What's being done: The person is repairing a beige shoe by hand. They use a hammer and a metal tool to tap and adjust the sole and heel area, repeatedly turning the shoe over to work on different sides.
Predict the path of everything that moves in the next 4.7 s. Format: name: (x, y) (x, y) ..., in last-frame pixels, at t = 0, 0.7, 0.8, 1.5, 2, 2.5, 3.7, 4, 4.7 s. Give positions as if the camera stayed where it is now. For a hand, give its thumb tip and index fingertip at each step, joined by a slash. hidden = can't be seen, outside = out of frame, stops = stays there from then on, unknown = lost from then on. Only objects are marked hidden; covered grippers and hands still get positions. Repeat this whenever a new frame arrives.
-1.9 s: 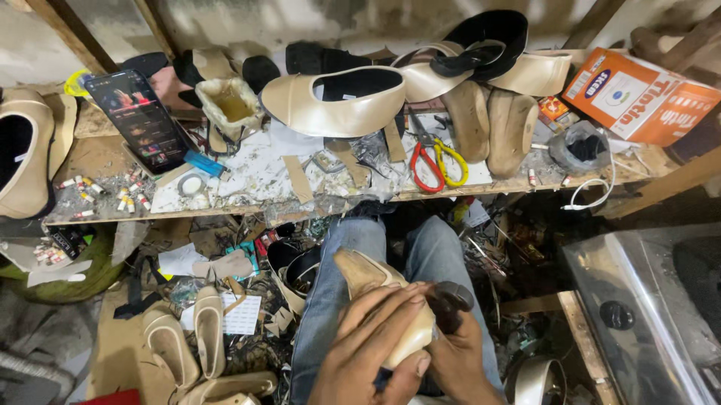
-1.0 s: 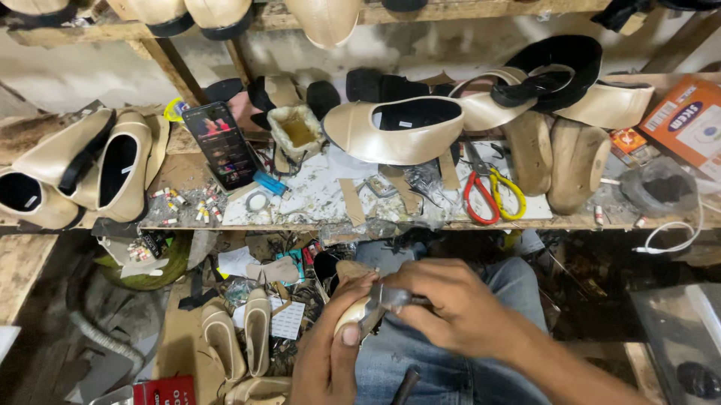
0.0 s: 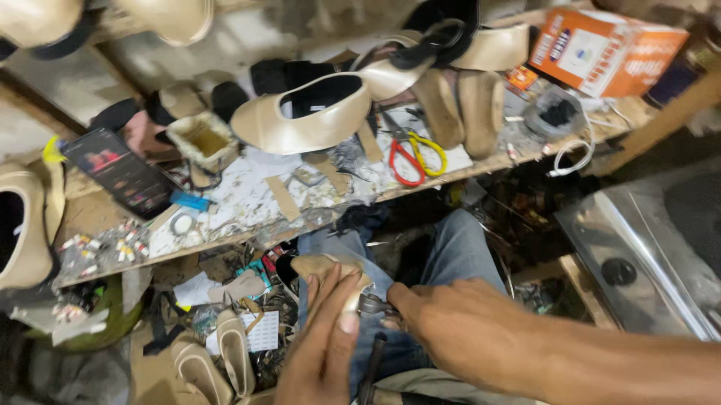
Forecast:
beige shoe on a wooden last: (337, 288) (331, 284) (332, 282) (325, 285) (323, 288) (324, 297) (314, 322) (289, 322) (325, 255)
dark metal lasting pincers: (380, 307) (371, 303) (368, 301) (360, 315) (365, 326) (358, 349) (339, 378) (364, 289) (401, 143)
left hand: (352, 319)/(352, 279) (346, 313)/(337, 274) (342, 312)/(334, 271) (331, 319)/(329, 282) (326, 333)/(329, 293) (325, 349)/(321, 301) (320, 381)/(307, 359) (273, 339)/(239, 310) (238, 205)/(303, 210)
right hand: (428, 333)/(413, 306) (398, 332)/(384, 318) (395, 330)/(390, 317) (365, 339)/(374, 333) (368, 348)/(364, 352) (359, 374)/(353, 374) (345, 397)/(347, 383) (376, 303)/(383, 284) (339, 227)/(323, 216)

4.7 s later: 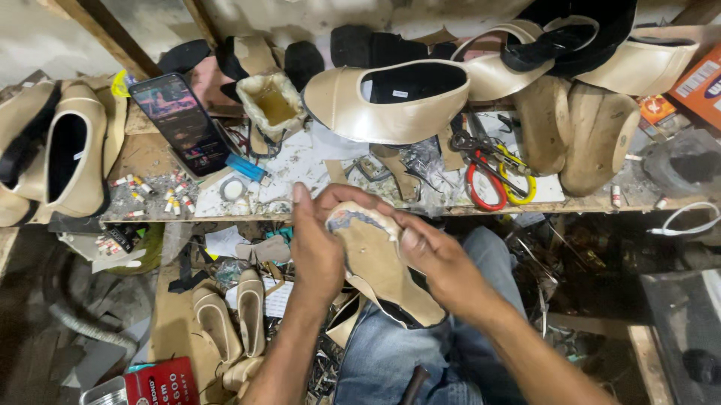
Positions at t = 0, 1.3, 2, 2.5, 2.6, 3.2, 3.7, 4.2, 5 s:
beige shoe on a wooden last: (381, 264) (489, 263) (492, 287) (486, 297) (489, 290) (478, 309) (508, 363) (529, 389) (553, 402)
cobbler's hammer with wooden handle: (413, 388) (413, 388) outside (585, 373) (566, 383) (555, 335) outside outside outside
left hand: (302, 188)/(369, 209) (486, 196)/(497, 196) (469, 190)/(525, 209) (440, 205)/(510, 208) (435, 207)/(501, 209) (461, 248)/(458, 249) (507, 370)/(499, 311) outside/(535, 340) outside/(580, 379)
right hand: (404, 237)/(384, 216) (487, 306)/(502, 286) (595, 351)/(590, 299) (537, 294)/(537, 285) (522, 325)/(524, 311) (524, 346)/(497, 349) outside outside outside

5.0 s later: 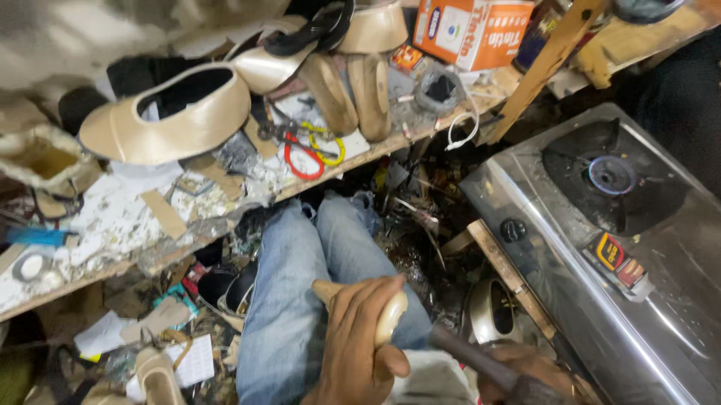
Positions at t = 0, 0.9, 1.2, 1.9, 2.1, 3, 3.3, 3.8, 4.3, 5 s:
beige shoe on a wooden last: (370, 307) (312, 297) (322, 282) (213, 260) (223, 264) (249, 254) (242, 252) (241, 251) (257, 250) (250, 255)
cobbler's hammer with wooden handle: (507, 377) (242, 396) stops
left hand: (405, 362)/(392, 281) (138, 291)/(181, 249) (224, 287)/(192, 244) (185, 273)/(157, 229) (228, 294)/(166, 236) (269, 255)/(202, 206) (249, 256)/(196, 210) (213, 229)/(192, 195) (235, 247)/(206, 216) (236, 245)/(214, 212)
right hand: (481, 368)/(457, 358) (393, 278)/(382, 256) (366, 263)/(359, 223) (239, 262)/(236, 234) (255, 256)/(261, 256) (253, 233)/(219, 194) (261, 235)/(242, 199) (246, 231)/(236, 190) (279, 224)/(269, 199) (259, 239)/(252, 206)

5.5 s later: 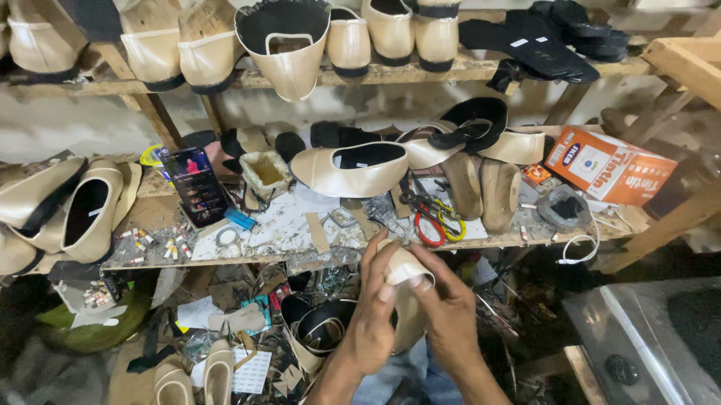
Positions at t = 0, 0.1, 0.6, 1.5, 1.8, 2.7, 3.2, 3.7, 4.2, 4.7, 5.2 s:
beige shoe on a wooden last: (406, 292) (403, 297) (397, 299) (353, 324) (363, 339) (368, 306) (371, 302) (363, 306) (358, 302) (357, 334) (357, 307)
dark metal lasting pincers: (428, 206) (428, 206) (428, 206) (428, 206) (428, 206) (428, 200) (421, 298) (389, 318) (391, 272) (360, 306) (375, 315)
left hand: (382, 284)/(391, 244) (370, 282)/(383, 240) (359, 284)/(377, 245) (321, 325)/(300, 310) (346, 360)/(333, 330) (354, 345)/(338, 305) (356, 333)/(341, 305) (352, 342)/(344, 307) (355, 315)/(337, 293) (352, 324)/(350, 297) (342, 333)/(329, 306)
right hand: (413, 281)/(412, 252) (407, 285)/(409, 253) (387, 297)/(398, 254) (398, 329)/(387, 285) (379, 336)/(361, 316) (431, 211)/(432, 199) (423, 306)/(427, 289) (404, 342)/(396, 323) (391, 281)/(382, 266) (384, 303)/(360, 291) (385, 327)/(380, 302)

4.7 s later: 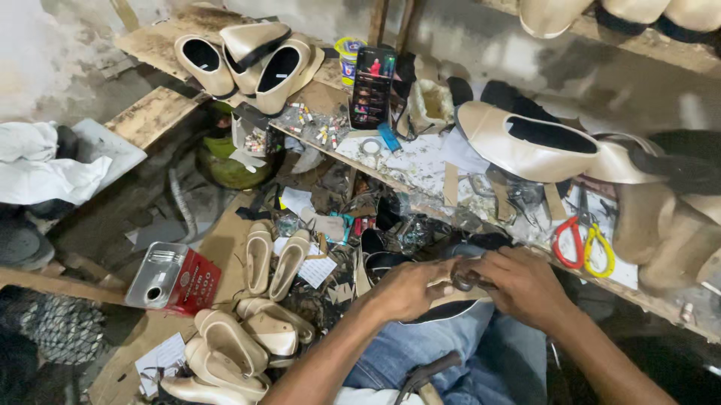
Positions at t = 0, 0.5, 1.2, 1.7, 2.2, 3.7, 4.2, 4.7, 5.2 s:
beige shoe on a wooden last: (445, 298) (457, 275) (474, 276) (469, 274) (481, 285) (461, 300) (477, 296) (448, 293) (474, 300)
dark metal lasting pincers: (469, 276) (478, 293) (475, 299) (476, 288) (489, 295) (487, 302) (490, 304) (486, 302) (598, 232)
left hand: (447, 287)/(454, 263) (434, 289)/(430, 259) (448, 278)/(446, 254) (449, 277)/(449, 249) (460, 288)/(460, 254) (471, 278)/(477, 260) (476, 290)/(481, 262) (477, 275)/(480, 265) (483, 292)/(481, 274)
right hand: (486, 288)/(470, 263) (477, 309)/(482, 285) (488, 321)/(484, 302) (485, 310)/(487, 295) (488, 324)/(489, 309) (487, 319)/(486, 305) (489, 336)/(490, 326) (476, 309)/(468, 301) (570, 248)/(597, 232)

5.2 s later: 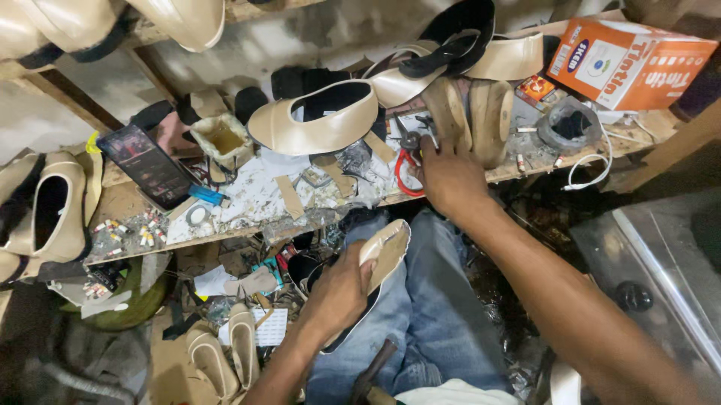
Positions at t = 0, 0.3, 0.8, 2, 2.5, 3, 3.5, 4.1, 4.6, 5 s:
beige shoe on a wooden last: (370, 273) (349, 300) (362, 289) (351, 269) (333, 288) (324, 294) (337, 267) (326, 277) (334, 270) (330, 286)
dark metal lasting pincers: (413, 150) (414, 138) (414, 138) (414, 138) (424, 128) (408, 177) (348, 280) (343, 292) (343, 266) (350, 273)
left hand: (370, 262)/(363, 246) (362, 273)/(356, 248) (377, 291)/(378, 246) (361, 302)/(328, 265) (308, 283)/(309, 283) (317, 289)/(308, 272) (337, 290)/(312, 261) (315, 277)/(303, 255) (329, 283)/(308, 256) (327, 261)/(319, 245)
right hand: (405, 176)/(417, 148) (372, 255)/(354, 239) (388, 282)/(378, 253) (391, 167)/(400, 155) (436, 140)/(450, 134) (393, 189)/(400, 179) (376, 300)/(373, 286) (376, 298)/(363, 285) (373, 282)/(367, 268) (374, 289)/(368, 276)

